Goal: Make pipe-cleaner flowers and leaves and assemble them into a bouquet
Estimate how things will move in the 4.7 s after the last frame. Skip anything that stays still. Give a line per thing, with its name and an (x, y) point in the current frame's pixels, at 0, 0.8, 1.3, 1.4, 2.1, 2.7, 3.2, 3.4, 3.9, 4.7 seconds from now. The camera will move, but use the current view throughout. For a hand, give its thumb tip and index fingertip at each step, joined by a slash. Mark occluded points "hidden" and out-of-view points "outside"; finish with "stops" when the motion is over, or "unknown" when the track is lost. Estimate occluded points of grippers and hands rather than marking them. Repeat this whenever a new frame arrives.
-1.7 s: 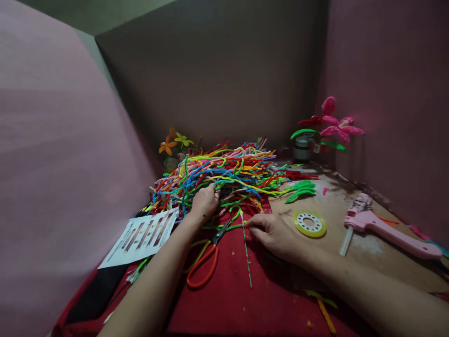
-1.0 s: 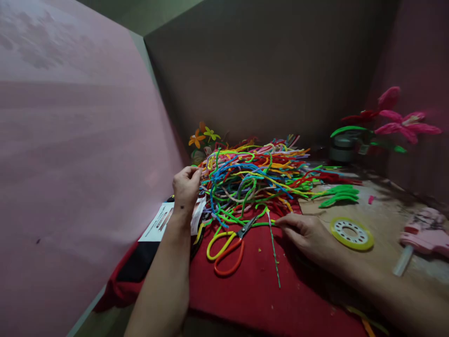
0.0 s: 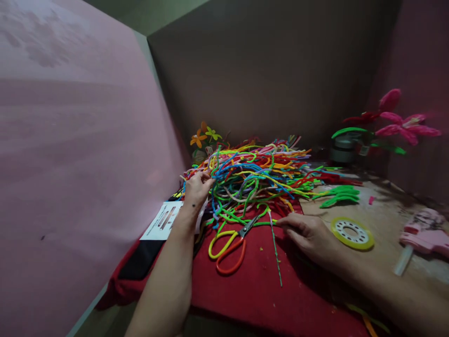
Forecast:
green pipe cleaner: (216, 170) (240, 172) (300, 138) (304, 150) (276, 196) (281, 187) (279, 213) (277, 212) (275, 214) (270, 208)
left hand: (213, 180)/(211, 179) (230, 179)/(231, 181) (221, 178)/(223, 177) (224, 177)/(226, 176) (255, 184)/(264, 187) (245, 182)/(258, 192) (248, 183)/(251, 184) (244, 181)/(246, 180) (240, 178)/(241, 178) (239, 174)/(237, 172)
right hand: (287, 228)/(276, 229) (232, 168)/(230, 172) (299, 130)/(294, 136) (309, 149)/(306, 146) (301, 188)/(295, 188) (304, 185)/(304, 184) (302, 188)/(303, 187) (302, 188)/(303, 187) (299, 188)/(296, 187) (304, 188)/(303, 188)

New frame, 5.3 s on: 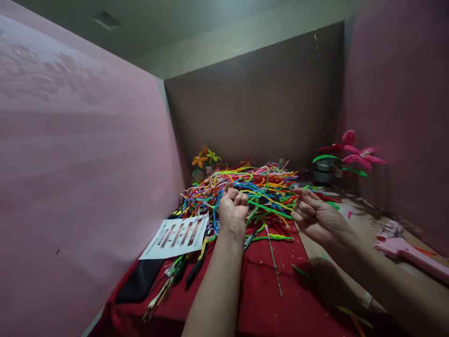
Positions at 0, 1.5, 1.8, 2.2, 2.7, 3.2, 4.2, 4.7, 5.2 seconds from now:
green pipe cleaner: (270, 210) (274, 245) (273, 250) (277, 257) (277, 252) (287, 254) (297, 246) (282, 250) (286, 234)
green pipe cleaner: hidden (197, 190) (197, 187) (194, 165) (288, 196) (291, 253) (303, 244) (288, 249) (292, 233)
left hand: (232, 187)/(231, 187) (191, 187)/(191, 190) (186, 182)/(187, 184) (173, 164)/(180, 160) (282, 178)/(281, 181) (301, 198)/(297, 203) (289, 267)/(282, 278) (265, 265)/(260, 278) (266, 246)/(261, 262)
right hand: (299, 191)/(298, 190) (298, 208)/(292, 207) (296, 209)/(291, 209) (295, 208)/(290, 205) (296, 205)/(290, 205) (297, 202)/(301, 205) (303, 201)/(305, 206) (299, 208)/(297, 207) (310, 198)/(309, 196)

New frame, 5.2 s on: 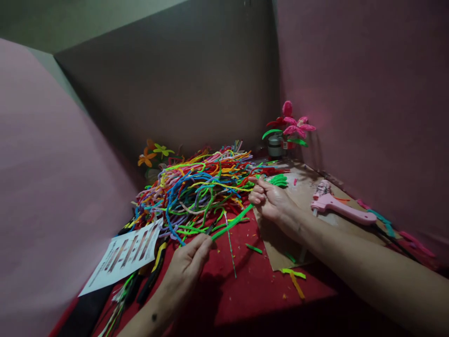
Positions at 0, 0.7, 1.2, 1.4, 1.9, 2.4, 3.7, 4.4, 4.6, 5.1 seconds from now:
green pipe cleaner: (234, 223) (255, 256) (228, 236) (237, 230) (227, 214) (233, 220) (221, 199) (219, 192) stops
green pipe cleaner: (232, 224) (170, 156) (175, 182) stops
left hand: (212, 243)/(210, 260) (154, 189)/(160, 191) (199, 210)/(200, 188) (231, 249)/(245, 241) (211, 176)/(217, 177) (239, 197)/(239, 192) (208, 178)/(210, 185) (231, 196)/(222, 207) (231, 196)/(222, 206) (233, 200)/(229, 206)
right hand: (257, 179)/(253, 178) (262, 175)/(255, 174) (258, 183)/(258, 176) (259, 183)/(259, 178) (234, 201)/(229, 205) (238, 196)/(239, 207) (226, 213)/(233, 224) (236, 207)/(232, 215) (235, 210)/(234, 214) (235, 207)/(233, 210)

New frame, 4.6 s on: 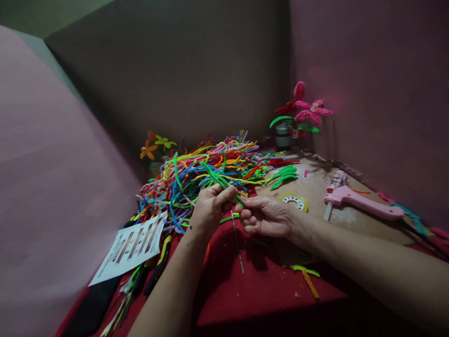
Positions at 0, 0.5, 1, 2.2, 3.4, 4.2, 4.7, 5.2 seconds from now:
green pipe cleaner: (222, 182) (223, 185) (225, 184) (228, 187) (232, 189) (234, 190) (240, 187) (247, 202)
left hand: (237, 187)/(228, 199) (239, 193)/(235, 198) (240, 192)/(229, 204) (239, 190)/(230, 201) (240, 192)/(233, 203) (240, 189)/(233, 203) (240, 196)/(242, 195) (240, 208)/(237, 216)
right hand: (241, 203)/(241, 207) (241, 199)/(239, 203) (241, 207)/(243, 208) (237, 208)/(245, 212) (237, 206)/(245, 206) (239, 201)/(245, 205) (242, 202)/(247, 204) (244, 212)/(248, 212)

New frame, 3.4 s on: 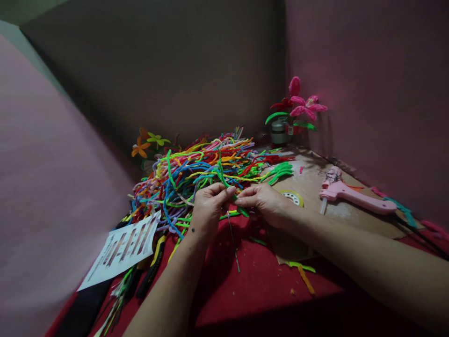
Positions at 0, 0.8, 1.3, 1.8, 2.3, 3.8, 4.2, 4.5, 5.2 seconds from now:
green pipe cleaner: (227, 186) (229, 188) (235, 184) (243, 200) (227, 207) (235, 190) (238, 191) (240, 200) (235, 208)
left hand: (235, 190)/(228, 201) (235, 186)/(228, 201) (235, 194)/(237, 193) (235, 206)/(232, 214) (234, 199)/(226, 207) (232, 194)/(233, 197) (231, 196)/(229, 202) (233, 200)/(230, 206) (238, 200)/(233, 203)
right hand: (232, 204)/(241, 204) (233, 199)/(241, 203) (237, 200)/(242, 202) (239, 210)/(244, 210) (241, 203)/(241, 211) (240, 198)/(240, 205) (238, 201)/(239, 205) (241, 196)/(241, 199) (236, 206)/(241, 209)

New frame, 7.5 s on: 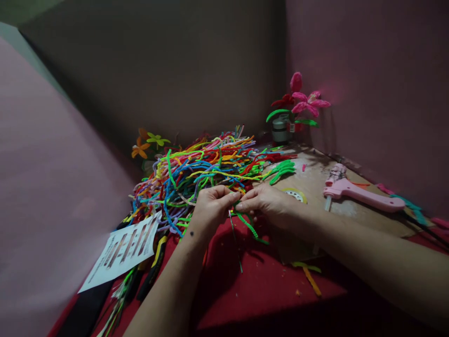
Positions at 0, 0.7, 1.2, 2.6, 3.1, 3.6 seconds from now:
green pipe cleaner: (239, 212) (248, 188) (250, 184) (245, 191) (241, 185) (241, 187)
left hand: (243, 193)/(235, 204) (242, 195)/(246, 188) (254, 208)/(257, 210) (244, 201)/(246, 197) (244, 195)/(239, 197) (246, 200)/(241, 197)
right hand: (237, 209)/(249, 212) (246, 189)/(251, 188) (247, 189)/(253, 189) (246, 201)/(246, 207) (246, 194)/(250, 201) (245, 195)/(247, 199)

